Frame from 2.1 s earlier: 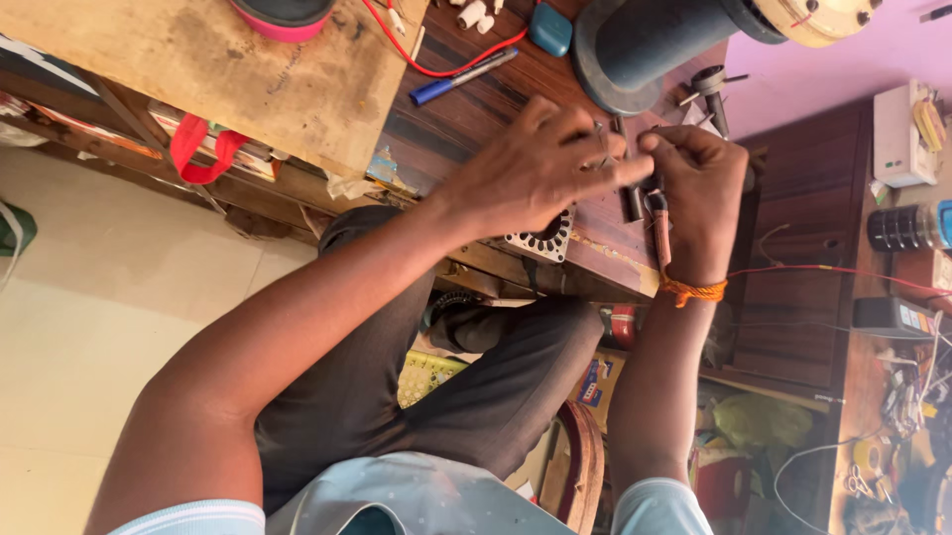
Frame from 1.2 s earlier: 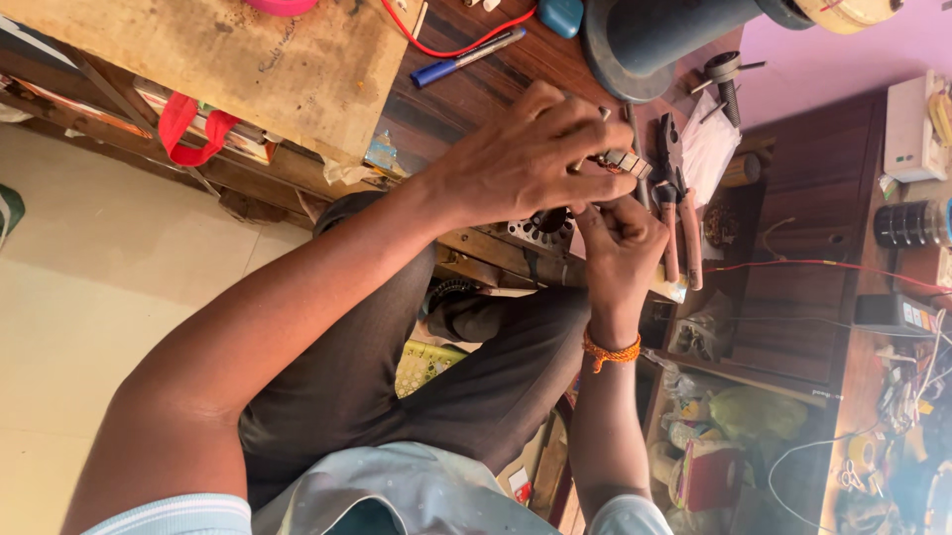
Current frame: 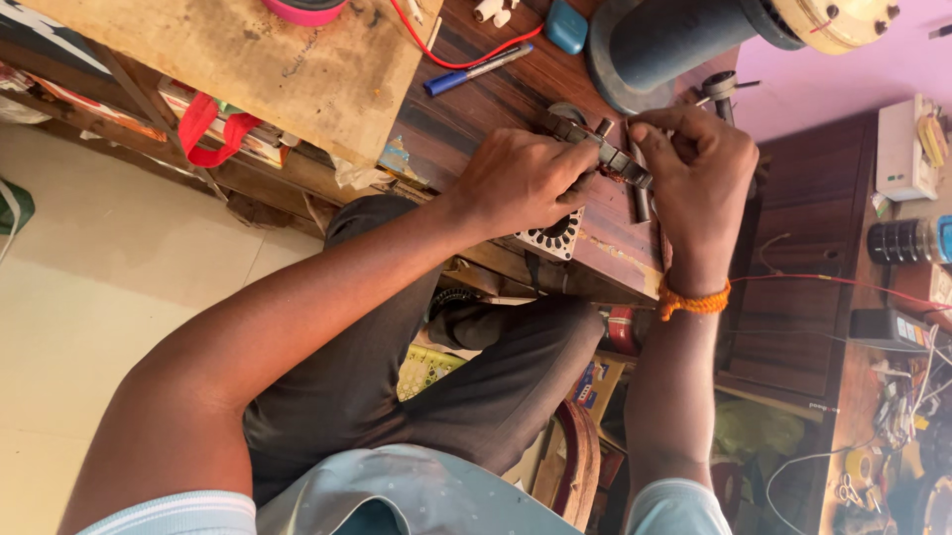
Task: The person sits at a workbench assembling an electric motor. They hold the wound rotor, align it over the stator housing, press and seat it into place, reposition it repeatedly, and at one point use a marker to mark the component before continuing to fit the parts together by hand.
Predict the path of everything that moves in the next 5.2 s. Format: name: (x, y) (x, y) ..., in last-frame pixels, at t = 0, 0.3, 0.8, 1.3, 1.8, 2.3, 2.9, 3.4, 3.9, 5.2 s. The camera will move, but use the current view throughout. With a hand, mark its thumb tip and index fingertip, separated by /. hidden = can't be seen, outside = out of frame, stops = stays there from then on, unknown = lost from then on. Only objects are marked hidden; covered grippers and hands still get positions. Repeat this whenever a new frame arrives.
round copper-wound motor rotor with shaft: (595, 147) (602, 150) (598, 153) (596, 151) (595, 152) (594, 149) (597, 149) (597, 148) (615, 163) (599, 150)
left hand: (588, 184)/(577, 162) (596, 184)/(628, 170) (577, 159)/(647, 103) (574, 157)/(612, 146) (574, 176)/(633, 165) (588, 191)/(589, 182) (589, 186)/(577, 169) (600, 178)/(586, 175) (594, 157)/(664, 115) (592, 199)/(593, 194)
right hand: (643, 132)/(641, 123) (641, 128)/(646, 124) (668, 190)/(671, 186) (640, 198)/(643, 197) (587, 218)/(592, 212) (600, 255)/(606, 227) (633, 128)/(635, 126) (643, 116)/(643, 120) (689, 173)/(695, 174) (603, 248)/(609, 229)

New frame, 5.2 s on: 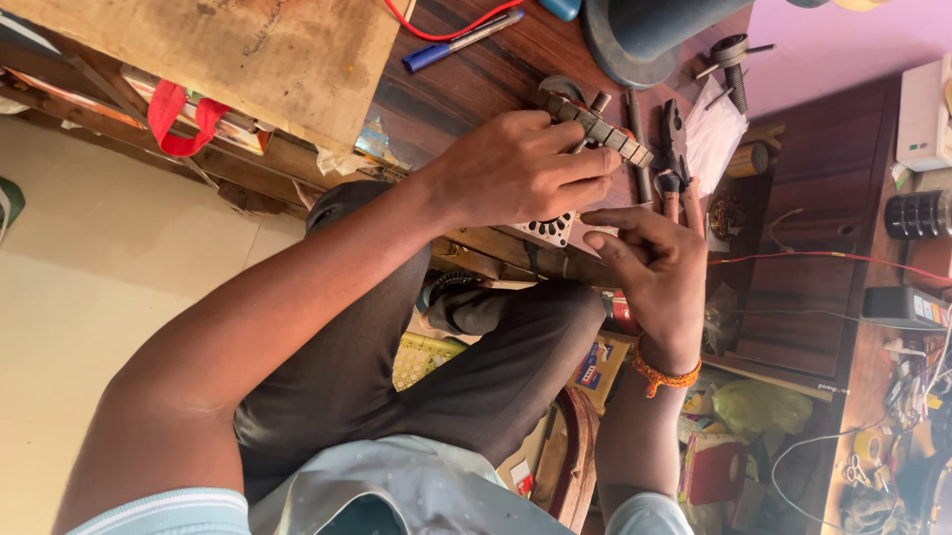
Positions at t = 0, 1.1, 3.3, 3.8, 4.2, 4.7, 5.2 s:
round copper-wound motor rotor with shaft: (595, 128) (605, 142) hidden (518, 86) (544, 95) (590, 130) (590, 130)
left hand: (588, 182)/(590, 175) (585, 163)/(644, 146) unknown
right hand: (601, 233)/(607, 213) (645, 112)/(640, 110) (513, 196)/(515, 172) (514, 195)/(521, 159) (510, 193)/(514, 166) (518, 217)/(526, 197) (599, 209)/(609, 194)

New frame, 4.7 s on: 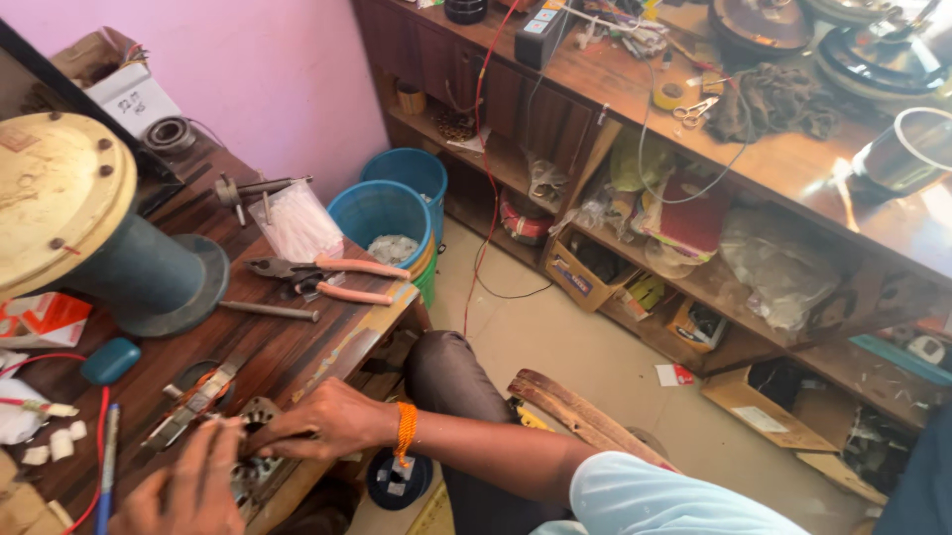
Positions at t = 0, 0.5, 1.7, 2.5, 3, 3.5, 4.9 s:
round copper-wound motor rotor with shaft: (193, 404) (193, 404) (193, 404) (200, 407) (208, 399) (210, 393) (216, 394)
left hand: (216, 470)/(229, 421) (230, 453)/(217, 434) (231, 438)/(223, 427) (231, 415)/(84, 403) (222, 415)/(171, 386) (228, 427)/(220, 432) (228, 411)/(186, 391)
right hand: (277, 454)/(258, 446) (274, 402)/(254, 401) (195, 325)/(196, 322) (245, 379)/(243, 368) (288, 415)/(287, 407) (283, 396)/(271, 387) (261, 391)/(259, 381)

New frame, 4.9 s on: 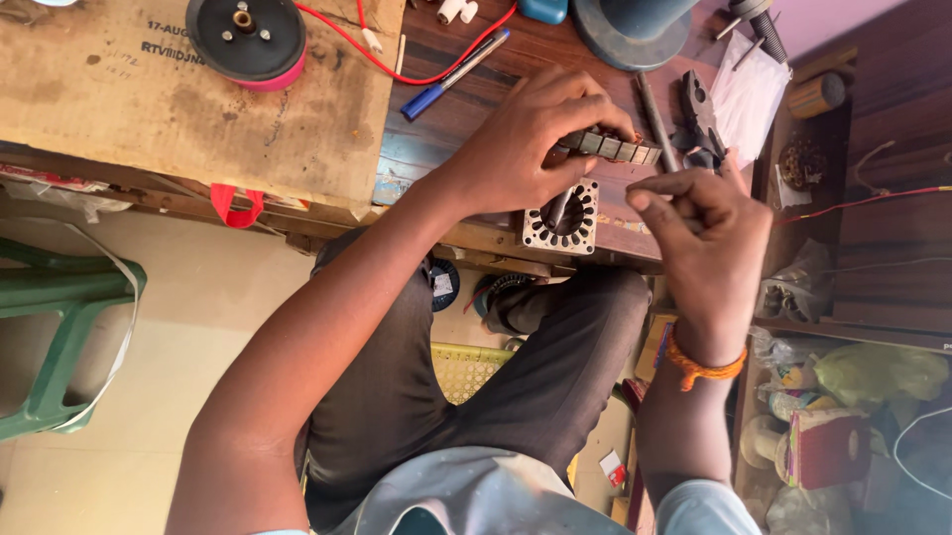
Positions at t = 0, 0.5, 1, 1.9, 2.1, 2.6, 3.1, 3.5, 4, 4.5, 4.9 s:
left hand: (588, 169)/(626, 126) (583, 176)/(612, 158) (574, 184)/(581, 174) (584, 172)/(618, 154) (583, 154)/(672, 121) (578, 158)/(619, 120) (578, 192)/(596, 178) (590, 181)/(570, 183) (578, 177)/(558, 182) (550, 178)/(614, 111) (557, 177)/(607, 105)
right hand: (633, 194)/(642, 187) (576, 218)/(584, 216) (656, 205)/(663, 186) (629, 87)/(631, 85) (664, 91)/(664, 86) (634, 201)/(641, 194) (604, 243)/(604, 228) (651, 170)/(654, 151) (623, 105)/(630, 96) (644, 145)/(647, 147) (601, 199)/(607, 186)

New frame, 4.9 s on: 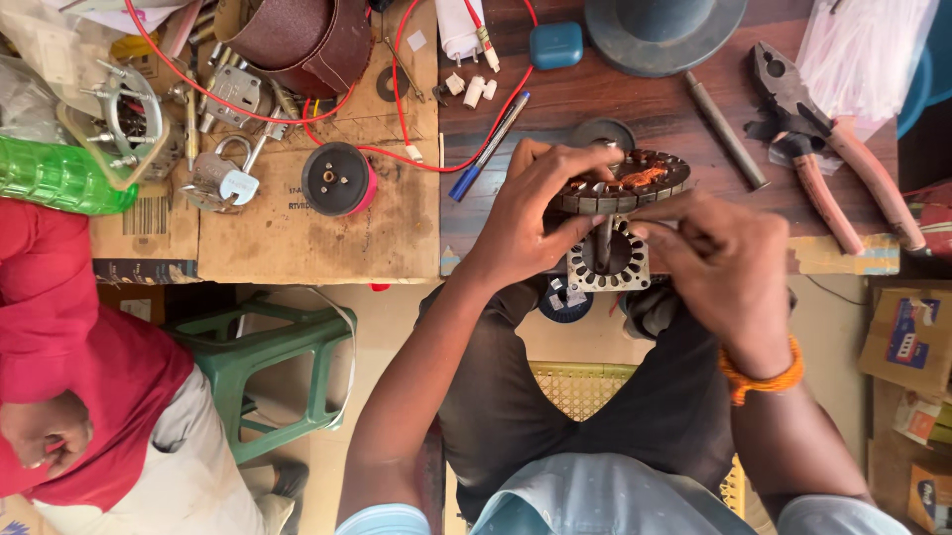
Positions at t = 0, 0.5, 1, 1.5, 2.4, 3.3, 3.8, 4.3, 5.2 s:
round copper-wound motor rotor with shaft: (613, 183) (609, 177) (609, 177) (609, 177) (614, 184) hidden hidden (588, 171) (612, 173)
left hand: (593, 220)/(610, 153) (585, 244)/(624, 224) (604, 236)/(601, 223) (596, 209)/(599, 203) (616, 219)/(594, 111) unknown
right hand: (647, 231)/(649, 218) (613, 266)/(614, 249) (652, 234)/(659, 220) (644, 121)/(653, 110) (716, 199)/(727, 195) (569, 225)/(572, 220) unknown

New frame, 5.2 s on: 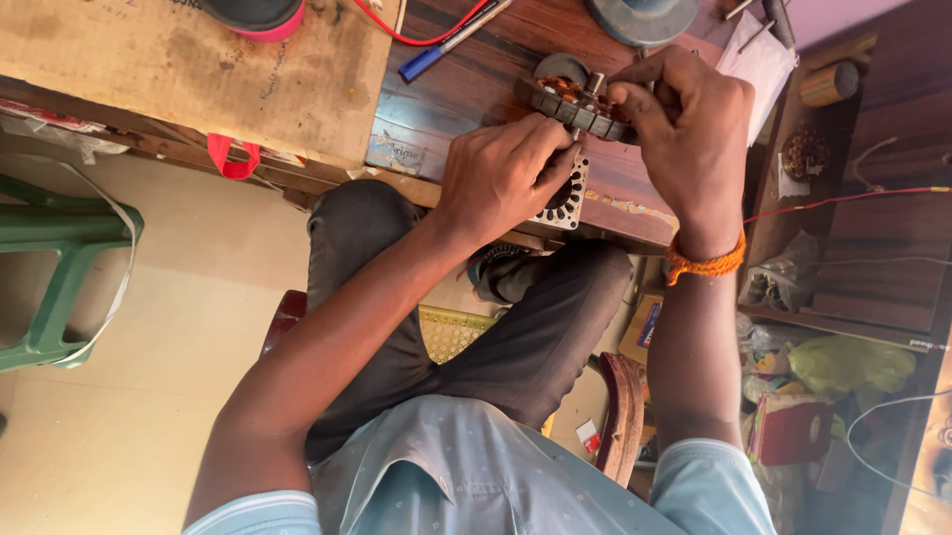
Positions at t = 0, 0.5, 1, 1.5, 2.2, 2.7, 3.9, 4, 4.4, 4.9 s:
left hand: (575, 150)/(550, 151) (583, 140)/(638, 46) (586, 152)/(629, 97) (562, 168)/(586, 156) (572, 167)/(563, 155) (584, 162)/(603, 144) (573, 139)/(629, 68) (559, 143)/(627, 122) (566, 163)/(571, 156) (565, 158)/(551, 149)
right hand: (629, 84)/(630, 84) (667, 96)/(671, 97) (586, 169)/(595, 165) (587, 209)/(591, 199) (617, 144)/(623, 135) (634, 67)/(638, 66) (585, 182)/(588, 172) (578, 188)/(581, 178) (594, 215)/(601, 192) (615, 94)/(618, 81)

